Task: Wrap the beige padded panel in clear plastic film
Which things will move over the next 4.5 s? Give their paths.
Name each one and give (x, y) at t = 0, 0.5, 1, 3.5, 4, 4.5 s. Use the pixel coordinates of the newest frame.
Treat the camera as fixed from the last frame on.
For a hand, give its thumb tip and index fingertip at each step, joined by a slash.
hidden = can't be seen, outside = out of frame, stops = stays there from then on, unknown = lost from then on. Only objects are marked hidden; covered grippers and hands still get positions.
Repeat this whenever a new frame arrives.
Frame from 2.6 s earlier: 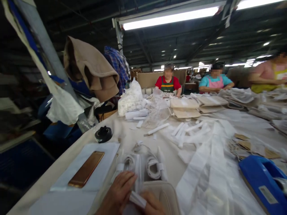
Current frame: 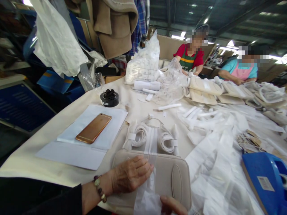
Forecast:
clear plastic film strip: (148, 191) (144, 192) (149, 180) outside outside (149, 196)
left hand: (145, 176)/(154, 170) (147, 179)/(154, 175) (146, 168)/(155, 162) (145, 209)/(156, 170) (145, 211)/(157, 173) (147, 203)/(156, 176)

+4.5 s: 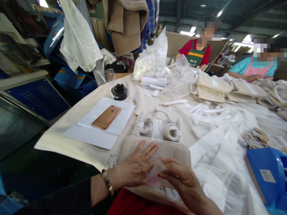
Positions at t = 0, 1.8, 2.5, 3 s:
clear plastic film strip: (155, 170) (158, 177) (157, 169) (156, 172)
left hand: (153, 178)/(161, 158) (147, 184)/(158, 172) (145, 182)/(157, 176) (157, 181)/(157, 177)

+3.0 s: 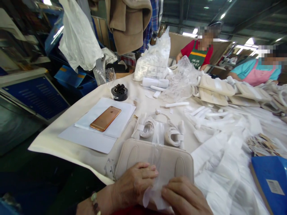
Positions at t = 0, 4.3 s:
clear plastic film strip: (156, 182) (151, 161)
left hand: (156, 191)/(157, 186) (154, 163)/(158, 159)

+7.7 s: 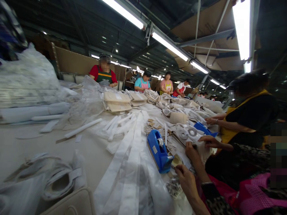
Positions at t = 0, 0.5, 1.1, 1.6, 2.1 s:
right hand: (173, 168)/(175, 171) outside outside (35, 204)/(38, 196) outside

